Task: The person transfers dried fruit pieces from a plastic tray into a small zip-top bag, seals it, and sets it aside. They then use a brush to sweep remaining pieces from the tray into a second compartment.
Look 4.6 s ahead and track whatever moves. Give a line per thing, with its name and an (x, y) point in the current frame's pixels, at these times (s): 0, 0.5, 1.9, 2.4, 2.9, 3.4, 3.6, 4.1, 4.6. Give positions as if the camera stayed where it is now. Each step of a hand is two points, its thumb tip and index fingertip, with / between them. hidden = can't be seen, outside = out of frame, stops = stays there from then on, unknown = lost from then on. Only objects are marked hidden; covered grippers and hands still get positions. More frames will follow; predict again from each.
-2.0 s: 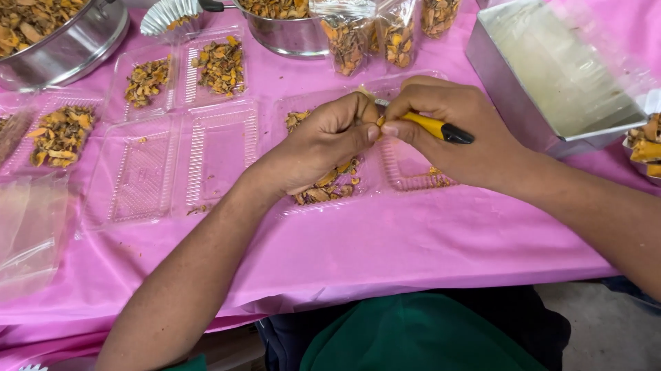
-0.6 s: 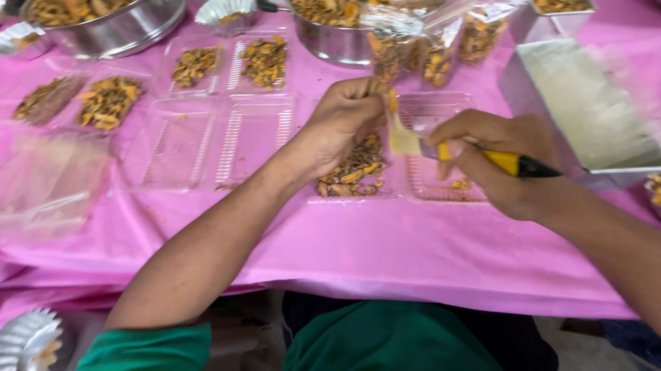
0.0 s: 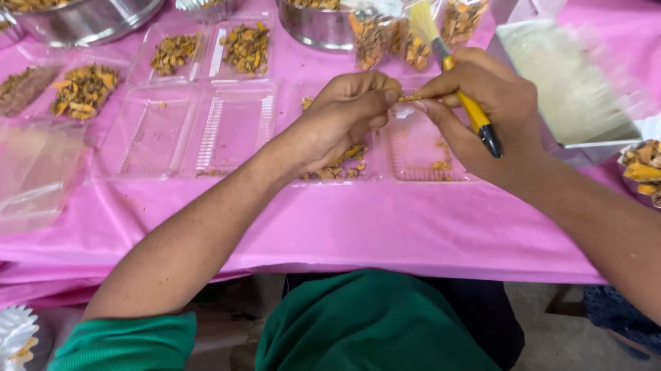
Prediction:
yellow-handled brush: (455, 80) (434, 93) (466, 81) (446, 121) (447, 82) (448, 86) (430, 96) (432, 91) (439, 88)
small dried orange slice: (407, 99) (403, 98) (387, 82) (380, 67) (410, 98) (420, 124) stops
left hand: (393, 97)/(392, 103) (394, 105)/(393, 105) (383, 95)/(365, 101) (379, 89)/(363, 92) (393, 125)/(390, 123) (339, 159)/(327, 156) (338, 151)/(328, 147) (401, 105)/(393, 114) (395, 103)/(386, 114)
right hand: (419, 95)/(422, 92) (422, 101)/(409, 99) (461, 95)/(446, 49) (445, 115)/(419, 101) (412, 104)/(419, 101) (432, 100)/(429, 101) (419, 117)/(413, 112) (410, 113)/(410, 100) (410, 103)/(409, 100)

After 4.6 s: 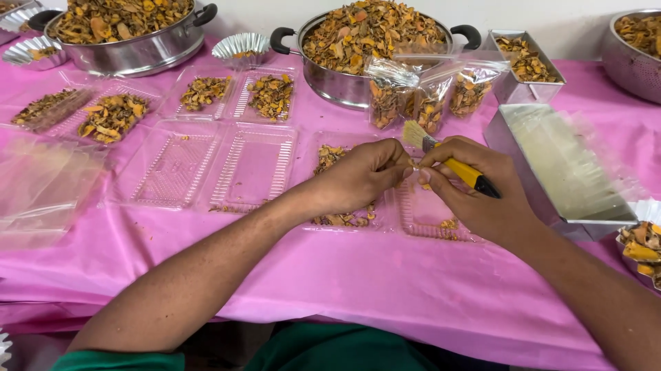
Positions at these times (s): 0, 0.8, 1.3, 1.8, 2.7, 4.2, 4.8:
yellow-handled brush: (450, 161) (454, 156) (445, 170) (442, 160) (460, 195) (461, 151) (470, 179)
thin dried orange strip: (415, 166) (417, 165) (406, 171) (402, 173) (392, 139) (401, 155) (391, 145)
left hand: (408, 168)/(399, 176) (415, 159)/(417, 165) (401, 168)/(401, 169) (396, 171)/(402, 169) (382, 149)/(383, 153) (395, 160)/(394, 163) (387, 149)/(380, 154)
right hand: (423, 171)/(422, 168) (422, 170)/(421, 163) (433, 174)/(415, 171) (424, 178)/(404, 167) (455, 185)/(426, 176) (452, 155)/(428, 142) (473, 175)/(438, 171)

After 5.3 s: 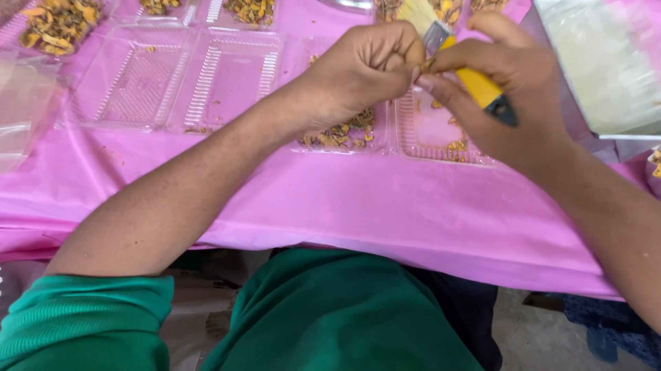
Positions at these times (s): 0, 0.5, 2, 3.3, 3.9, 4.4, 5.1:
yellow-handled brush: (460, 62) (486, 50) (457, 64) (461, 61) (487, 88) (454, 79) (462, 36)
thin dried orange strip: (426, 68) (464, 111) stops
long dried orange slice: hidden hidden (411, 85) (421, 77) (386, 32) (395, 43) (407, 57)
left hand: (415, 74)/(408, 77) (324, 112)/(312, 110) (402, 86)/(392, 101) (414, 77)/(395, 89) (375, 51)/(365, 55) (378, 48)/(368, 49) (398, 64)/(391, 70)
right hand: (423, 76)/(430, 70) (459, 49)/(458, 68) (422, 72)/(424, 82) (424, 64)/(431, 75) (472, 63)/(447, 56) (454, 74)/(451, 57) (436, 69)/(425, 41)

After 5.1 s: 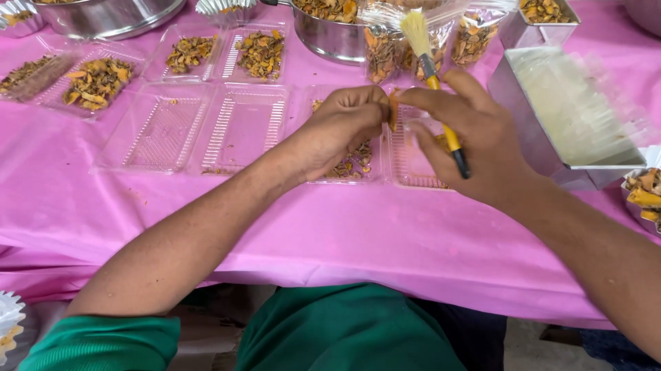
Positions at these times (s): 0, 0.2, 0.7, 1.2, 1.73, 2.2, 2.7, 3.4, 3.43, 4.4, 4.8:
yellow-handled brush: (436, 95) (438, 105) (442, 114) (507, 80) (456, 144) (455, 99) (454, 104) (446, 102) (448, 99) (449, 99) (470, 111)
long dried orange slice: (393, 110) (400, 126) (404, 127) (390, 107) (380, 98) (417, 102) hidden hidden hidden hidden hidden
round dried orange slice: hidden hidden hidden hidden hidden hidden hidden (413, 114) (419, 111) (413, 115) (399, 96)
left hand: (387, 115)/(381, 121) (396, 121)/(387, 132) (397, 128)/(391, 134) (380, 118)/(369, 118) (370, 106)/(364, 109) (388, 119)/(393, 123) (324, 145)/(311, 149) (402, 115)/(395, 125) (411, 114)/(401, 123) (399, 121)/(405, 120) (390, 103)/(374, 104)
right hand: (417, 120)/(406, 99) (410, 122)/(405, 115) (407, 127)/(414, 123) (488, 79)/(485, 53) (441, 131)/(422, 135) (425, 116)/(424, 117) (435, 115)/(435, 122) (418, 119)/(415, 109) (423, 115)/(418, 105) (432, 113)/(423, 112) (453, 107)/(453, 82)

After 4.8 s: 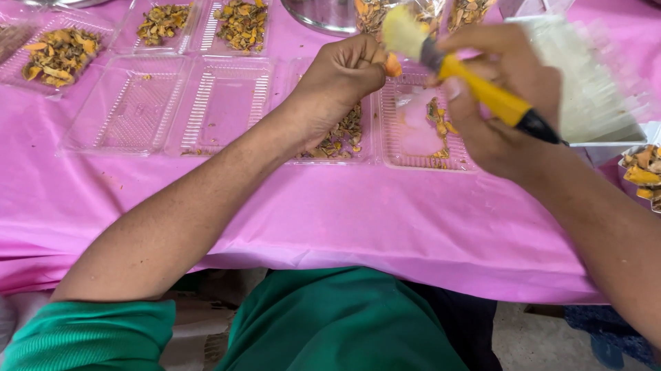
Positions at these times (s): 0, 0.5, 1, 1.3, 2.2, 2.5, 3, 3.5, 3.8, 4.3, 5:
yellow-handled brush: (470, 80) (461, 86) (436, 82) (438, 88) (460, 96) (456, 62) (480, 69) (444, 86) (439, 87) (429, 93) (463, 65)
round dried orange slice: (393, 66) (381, 56) (402, 92) (404, 94) (383, 71) (402, 86) hidden hidden hidden hidden (417, 116)
lobed dried yellow slice: hidden hidden hidden hidden hidden hidden hidden (321, 145) (333, 121) (386, 119) (430, 59)
left hand: (382, 75)/(365, 75) (379, 65)/(361, 72) (394, 88)/(396, 97) (398, 96)/(389, 104) (382, 67)/(370, 78) (392, 85)/(382, 90) (345, 82)/(334, 88) (295, 134)/(285, 142) (319, 116)/(290, 119) (368, 116)/(344, 119) (427, 68)/(413, 85)
right hand: (452, 77)/(451, 47) (439, 90)/(424, 82) (411, 96)/(411, 93) (411, 97)/(415, 92) (439, 81)/(429, 92) (421, 87)/(415, 66) (445, 83)/(450, 88) (426, 107)/(425, 112) (415, 108)/(413, 108) (396, 110)/(397, 115) (430, 72)/(424, 82)

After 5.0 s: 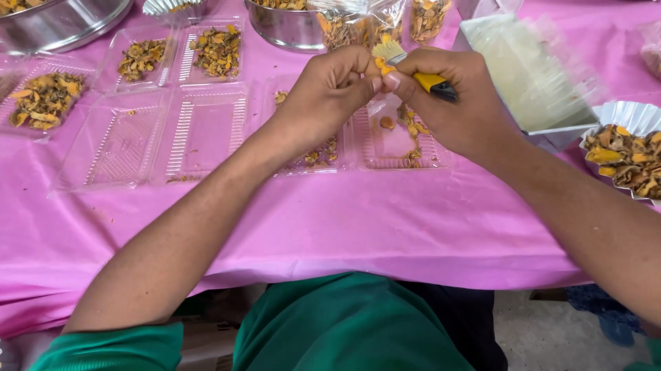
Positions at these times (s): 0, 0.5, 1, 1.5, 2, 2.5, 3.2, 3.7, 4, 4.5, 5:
yellow-handled brush: (415, 71) (437, 57) (440, 83) (428, 99) (402, 72) (421, 62) (428, 101) (417, 74) (427, 71) (406, 81) (410, 81)
lobed dried yellow slice: (384, 69) (366, 77) (361, 76) (348, 71) (365, 84) (381, 83) (346, 75) (358, 78) (391, 89) (409, 138) (409, 138)
left hand: (383, 78)/(372, 95) (363, 76)/(332, 85) (360, 76)/(327, 86) (345, 76)/(323, 84) (357, 86)/(341, 95) (366, 84)/(363, 97) (342, 81)/(323, 94) (353, 77)/(348, 90) (339, 103)/(335, 108) (289, 123)/(280, 132) (338, 76)/(324, 96)
right hand: (386, 81)/(384, 90) (421, 62)/(418, 24) (433, 94)/(416, 69) (415, 108)/(395, 96) (389, 91)/(373, 83) (385, 79)/(383, 74) (399, 85)/(382, 88) (390, 70)/(375, 62) (395, 64)/(398, 86) (391, 86)/(383, 92) (394, 82)/(382, 67)

